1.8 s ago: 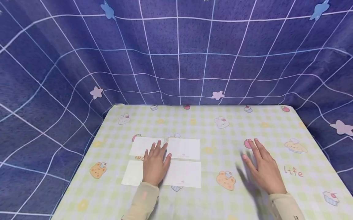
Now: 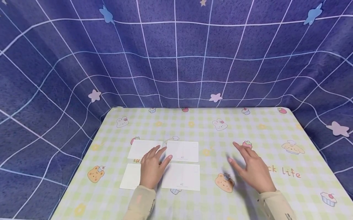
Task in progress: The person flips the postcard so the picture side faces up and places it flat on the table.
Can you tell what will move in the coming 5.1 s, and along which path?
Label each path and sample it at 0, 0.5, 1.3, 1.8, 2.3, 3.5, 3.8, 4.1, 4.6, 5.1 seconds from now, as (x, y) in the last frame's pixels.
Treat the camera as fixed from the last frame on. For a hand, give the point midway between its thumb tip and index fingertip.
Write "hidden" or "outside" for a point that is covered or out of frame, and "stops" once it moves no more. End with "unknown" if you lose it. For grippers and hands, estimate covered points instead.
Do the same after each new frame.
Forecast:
left hand: (165, 152) (167, 155) (168, 158) (169, 158) (169, 162) (169, 169) (169, 169) stops
right hand: (228, 151) (223, 152) (215, 157) (211, 159) (205, 162) (195, 172) (193, 172) stops

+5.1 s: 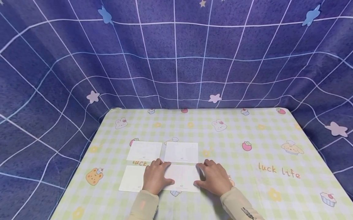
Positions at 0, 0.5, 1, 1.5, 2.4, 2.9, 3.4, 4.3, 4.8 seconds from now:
green and white postcard: (180, 178) (180, 178) (180, 178) (181, 178) (181, 177) (181, 177) (181, 177) (183, 175) (187, 172)
right hand: (192, 176) (192, 176) (192, 176) (192, 175) (193, 174) (193, 180) (194, 181) (196, 177) (200, 174)

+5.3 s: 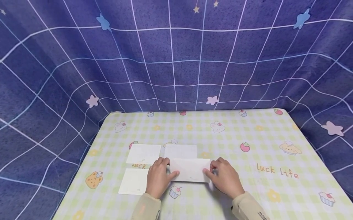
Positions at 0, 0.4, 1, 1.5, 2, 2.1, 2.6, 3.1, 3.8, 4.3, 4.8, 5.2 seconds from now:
green and white postcard: (190, 170) (193, 167) (197, 166) (200, 165) (202, 163) (203, 162) (202, 163) (203, 162) (205, 159) stops
left hand: (172, 169) (174, 166) (178, 165) (181, 163) (184, 164) (184, 164) (178, 164) (179, 163) (178, 158) (184, 161) stops
right hand: (203, 173) (208, 171) (211, 169) (214, 167) (223, 161) (222, 162) (215, 164) (217, 164) (219, 161) stops

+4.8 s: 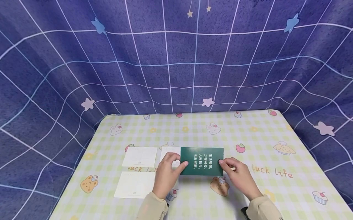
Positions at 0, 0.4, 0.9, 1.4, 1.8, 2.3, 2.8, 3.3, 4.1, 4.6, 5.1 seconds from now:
green and white postcard: (202, 161) (203, 161) (205, 161) (208, 163) (214, 165) (219, 167) (225, 169) (230, 173) (235, 180) (237, 183) (237, 185)
left hand: (182, 162) (183, 162) (184, 163) (188, 164) (192, 167) (198, 169) (203, 172) (207, 178) (212, 185) stops
right hand: (215, 163) (216, 163) (219, 164) (222, 163) (226, 166) (232, 168) (238, 170) (243, 175) (252, 183) (252, 185) (250, 186)

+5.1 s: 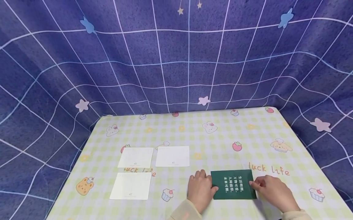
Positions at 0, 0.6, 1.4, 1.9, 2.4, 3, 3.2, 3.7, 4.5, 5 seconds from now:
left hand: (210, 185) (210, 183) (210, 184) (209, 184) (210, 183) (204, 180) (202, 180) (196, 179) (185, 179) (178, 178)
right hand: (247, 185) (247, 186) (246, 187) (246, 181) (244, 177) (238, 175) (236, 174) (226, 172) (208, 173) (202, 173)

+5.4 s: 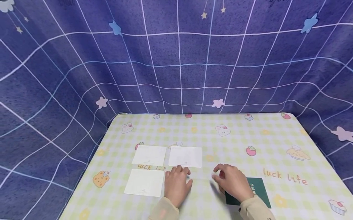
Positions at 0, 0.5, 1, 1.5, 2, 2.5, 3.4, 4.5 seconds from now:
left hand: (187, 178) (181, 177) (176, 177) (168, 175) (161, 174) (156, 175) (145, 174) (136, 174)
right hand: (210, 175) (202, 175) (195, 176) (187, 177) (180, 179) (173, 179) (161, 181) (155, 181)

